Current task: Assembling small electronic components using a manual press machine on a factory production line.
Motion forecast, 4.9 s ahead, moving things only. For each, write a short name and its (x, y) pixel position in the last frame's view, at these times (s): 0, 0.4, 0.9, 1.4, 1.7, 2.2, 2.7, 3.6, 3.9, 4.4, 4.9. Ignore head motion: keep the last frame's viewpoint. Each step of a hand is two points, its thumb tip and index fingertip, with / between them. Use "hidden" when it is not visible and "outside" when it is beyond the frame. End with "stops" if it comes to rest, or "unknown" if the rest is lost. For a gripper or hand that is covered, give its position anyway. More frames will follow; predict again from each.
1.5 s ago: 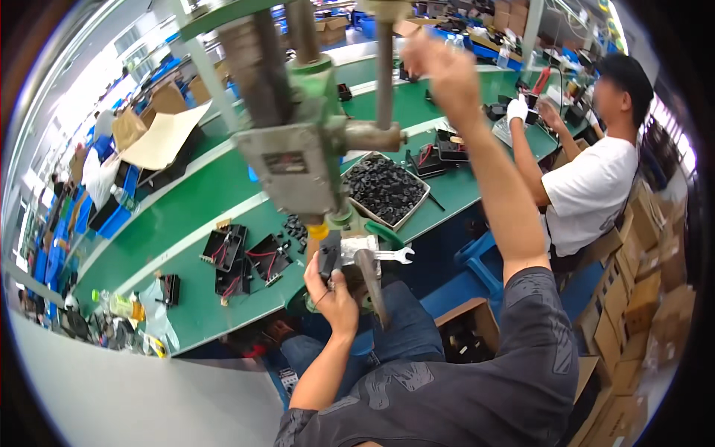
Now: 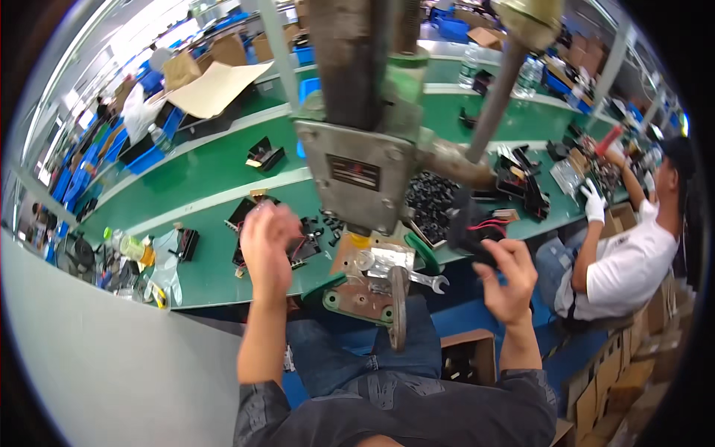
black plastic housing with wires: (477, 231) (368, 293) (344, 340) (347, 351) (351, 352) (341, 343) (330, 331) (360, 331) (356, 332) (365, 330) (363, 333)
small black knob: hidden hidden hidden hidden hidden hidden hidden (401, 313) (406, 308) (403, 315) (397, 327)
left hand: (266, 212)/(273, 204) (359, 321)/(332, 268) (317, 320)/(340, 295) (326, 322)/(348, 303) (330, 326)/(345, 307) (318, 331)/(326, 301) (302, 316)/(320, 294) (351, 309)/(348, 290) (347, 310)/(343, 292) (355, 312)/(350, 292) (364, 328)/(345, 306)
right hand: (481, 266)/(489, 241) (372, 359)/(378, 339) (372, 333)/(361, 316) (367, 350)/(357, 339) (378, 346)/(366, 344) (418, 244)/(416, 232) (439, 189)/(440, 189) (408, 307)/(402, 303) (414, 301)/(402, 300) (411, 307)/(405, 304) (398, 324)/(399, 324)

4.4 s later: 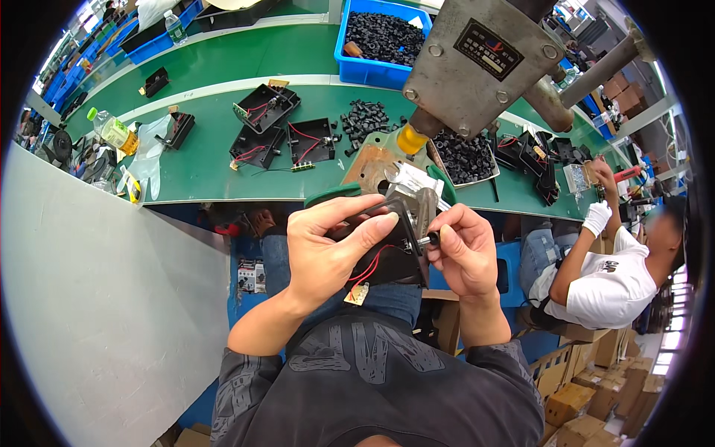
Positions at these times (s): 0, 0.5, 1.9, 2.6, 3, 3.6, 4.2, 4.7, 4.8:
press lever with taped grip: (609, 65) (609, 65) (609, 65) (609, 65) (589, 113) (518, 216) (627, 66) (618, 69) (618, 69)
black plastic housing with wires: (391, 246) (407, 245) (353, 195) (395, 183) (395, 185) (368, 188) (400, 171) (362, 148) (332, 157)
small black knob: (433, 238) (422, 251) (307, 178) (387, 165) (395, 162) hidden hidden hidden (315, 152)
left hand: (386, 221)/(381, 197) (391, 243)/(378, 211) (327, 218)/(312, 194) (393, 201)/(376, 162) (393, 202)/(378, 161) (398, 204)/(379, 166) (388, 197)/(381, 158) (317, 183)/(307, 137) (303, 189)/(300, 137)
right hand: (447, 230)/(436, 227) (423, 248)/(426, 247) (338, 284)/(332, 252) (586, 196)/(601, 172) unknown

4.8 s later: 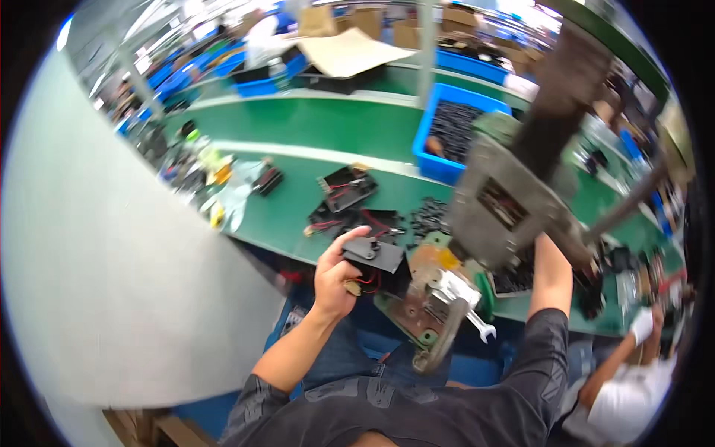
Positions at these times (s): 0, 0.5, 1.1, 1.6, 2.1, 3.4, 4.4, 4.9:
black plastic housing with wires: (374, 264) (387, 203) (346, 169) stops
black plastic housing with wires: hidden hidden (477, 320) (379, 345) (383, 352) (379, 331) (407, 339) (404, 335)
left hand: (357, 273)/(365, 228) (367, 198)/(375, 179) (456, 350)/(460, 293) (381, 330)/(395, 318) (387, 332)/(393, 328) (382, 310)/(392, 294) (404, 321)/(412, 298) (397, 313)/(399, 291)
right hand: (520, 191)/(526, 186) (554, 202)/(561, 198) (442, 359)/(459, 356) (413, 348)/(411, 327) (402, 357)/(398, 352) (527, 252)/(525, 248) (439, 340)/(440, 335) (432, 331)/(432, 327)

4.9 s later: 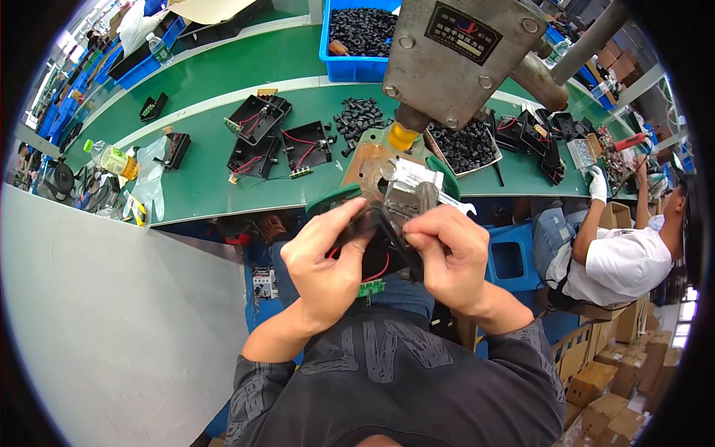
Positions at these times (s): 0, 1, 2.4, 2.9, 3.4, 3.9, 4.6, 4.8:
press lever with taped grip: (598, 36) (598, 36) (598, 36) (607, 38) (529, 209) (540, 197) (594, 41) (594, 41)
black plastic housing with wires: (383, 244) (326, 222) (393, 181) (388, 182) (375, 189) (379, 188) (306, 162) (295, 156)
small black knob: (407, 237) (297, 195) (388, 164) (397, 160) hidden hidden (291, 150) (284, 147)
left hand: (364, 221)/(358, 194) (319, 232)/(299, 213) (397, 199)/(371, 164) (398, 200)/(377, 159) (404, 203)/(381, 163) (398, 203)/(378, 161) (296, 195)/(279, 151) (290, 190)/(279, 143)
right hand: (413, 228)/(412, 223) (325, 289)/(326, 264) (535, 210)/(562, 191) unknown

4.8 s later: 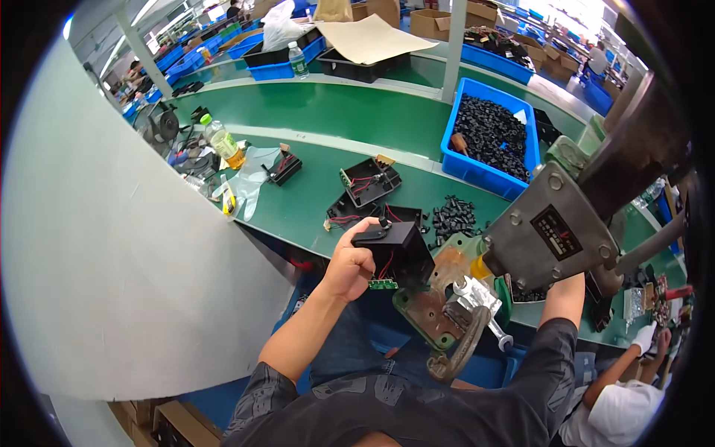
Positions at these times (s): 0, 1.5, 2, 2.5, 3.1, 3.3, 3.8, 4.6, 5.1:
black plastic housing with wires: (395, 253) (374, 142) stops
black plastic housing with wires: hidden (411, 352) (422, 353) (409, 323) (418, 334) (431, 343) (435, 348) (425, 321) (402, 289)
small black knob: hidden hidden hidden hidden (516, 305) (496, 333) (464, 348) (457, 311) (383, 256)
left hand: (374, 262)/(381, 217) (412, 318)/(434, 310) (419, 327)/(429, 303) (397, 296)/(412, 278) (418, 308)/(429, 285) (438, 320)/(447, 298) (438, 326)/(448, 299) (421, 297)/(422, 271) (390, 300)/(386, 267)
right hand: (556, 215)/(562, 217) (432, 361)/(434, 347) (443, 358)/(445, 352) (530, 275)/(536, 275) (528, 303)/(521, 294) (509, 329)/(497, 325) (475, 347)/(471, 340) (471, 316)/(473, 301) (408, 345)/(408, 329)

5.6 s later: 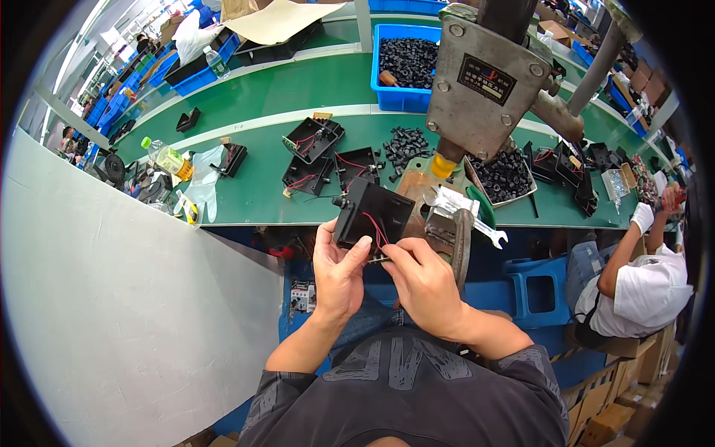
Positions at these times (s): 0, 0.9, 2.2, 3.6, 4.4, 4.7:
press lever with taped grip: (603, 58) (603, 58) (631, 92) (610, 61) stops
black plastic housing with wires: (372, 216) (426, 201) (428, 202) (371, 181) (310, 87) (324, 78)
small black knob: (338, 201) (423, 187) (436, 184) (370, 164) hidden hidden
left hand: (365, 239)/(350, 216) (429, 221)/(412, 185) (437, 223)/(421, 189) (362, 205)/(356, 162) (299, 95)/(308, 98) (380, 185)/(386, 181)
right hand: (390, 270)/(388, 248) (479, 268)/(482, 254) unknown

